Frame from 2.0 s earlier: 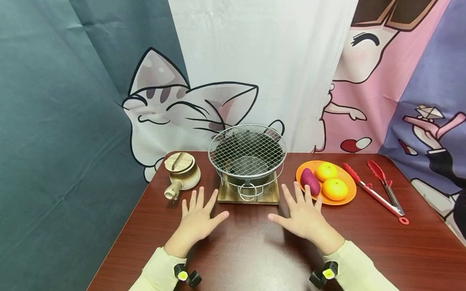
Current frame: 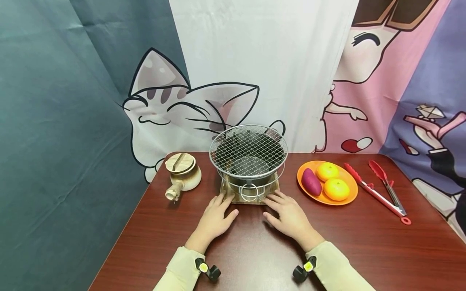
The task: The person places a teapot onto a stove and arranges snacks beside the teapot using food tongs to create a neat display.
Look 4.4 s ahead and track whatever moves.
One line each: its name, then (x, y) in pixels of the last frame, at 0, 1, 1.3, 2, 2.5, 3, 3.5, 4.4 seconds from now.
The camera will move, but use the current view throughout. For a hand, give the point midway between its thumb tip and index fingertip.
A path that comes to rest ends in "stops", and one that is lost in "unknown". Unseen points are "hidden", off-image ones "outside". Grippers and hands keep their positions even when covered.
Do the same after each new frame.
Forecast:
beige ceramic teapot with wooden lid: (183, 172) (183, 172) (183, 172) (183, 172) (183, 172) (184, 172) (184, 172) (187, 162)
left hand: (235, 204) (232, 203) (219, 190) (175, 173) (174, 180) (175, 185) (176, 186) (178, 177)

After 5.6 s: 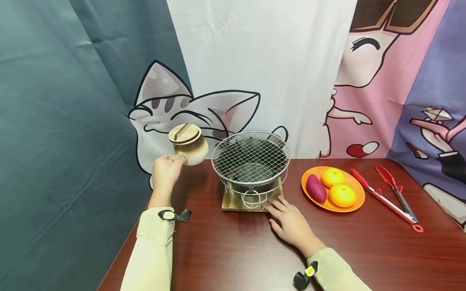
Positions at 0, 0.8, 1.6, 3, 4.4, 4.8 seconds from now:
beige ceramic teapot with wooden lid: (189, 144) (200, 124) (224, 120) (237, 130) stops
left hand: (180, 158) (189, 138) (213, 133) (225, 142) (213, 135) (201, 144)

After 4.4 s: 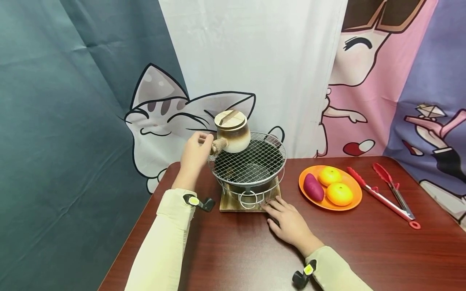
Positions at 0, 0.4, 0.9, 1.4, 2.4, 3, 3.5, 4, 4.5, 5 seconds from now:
red and steel food tongs: (386, 192) (386, 192) (386, 192) (386, 192) (386, 192) (386, 192) (386, 192) (386, 192) (386, 192) (370, 188)
left hand: (209, 136) (197, 145) (200, 170) (218, 195) (244, 213) stops
right hand: (265, 214) (265, 214) (265, 214) (265, 214) (265, 215) (298, 198) (345, 181) (372, 178) (388, 185) (391, 197)

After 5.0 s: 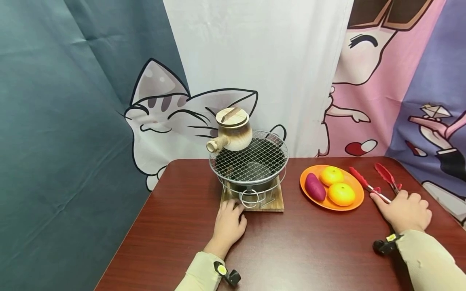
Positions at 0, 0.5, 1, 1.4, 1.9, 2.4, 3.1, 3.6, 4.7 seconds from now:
red and steel food tongs: (384, 188) (384, 189) (390, 190) (398, 188) (411, 200) (401, 214) (395, 220) (397, 219) hidden
orange: (341, 194) (341, 194) (341, 194) (341, 194) (341, 194) (341, 194) (341, 195) (341, 195) (335, 174)
right hand: (393, 198) (394, 201) (393, 199) (403, 196) (408, 201) (402, 210) (395, 214) (395, 215) (387, 188)

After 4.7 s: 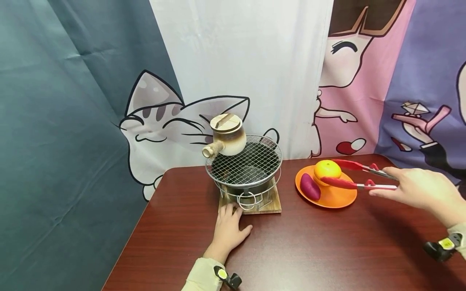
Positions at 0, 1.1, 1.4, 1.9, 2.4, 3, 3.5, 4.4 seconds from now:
red and steel food tongs: (370, 178) (336, 144) (324, 141) (304, 140) (291, 142) (287, 143) (287, 144) (296, 141)
orange: (328, 172) (299, 142) (289, 138) (272, 137) (262, 139) stops
right hand: (377, 182) (345, 151) (333, 148) (313, 148) (297, 145) (292, 145) (293, 147) (302, 143)

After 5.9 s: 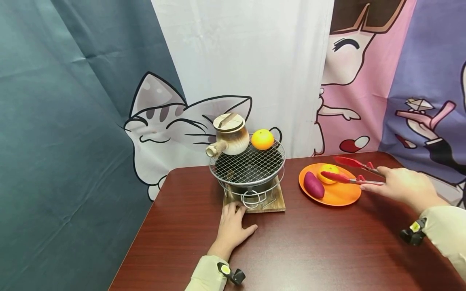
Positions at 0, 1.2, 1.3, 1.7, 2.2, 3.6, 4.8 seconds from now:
red and steel food tongs: (363, 175) (358, 178) (360, 176) (364, 164) (357, 154) (304, 156) (305, 160)
orange: (329, 174) (329, 173) (330, 170) (331, 158) (322, 150) (270, 156) (262, 158)
right hand: (373, 177) (366, 181) (367, 179) (370, 167) (363, 158) (310, 161) (311, 164)

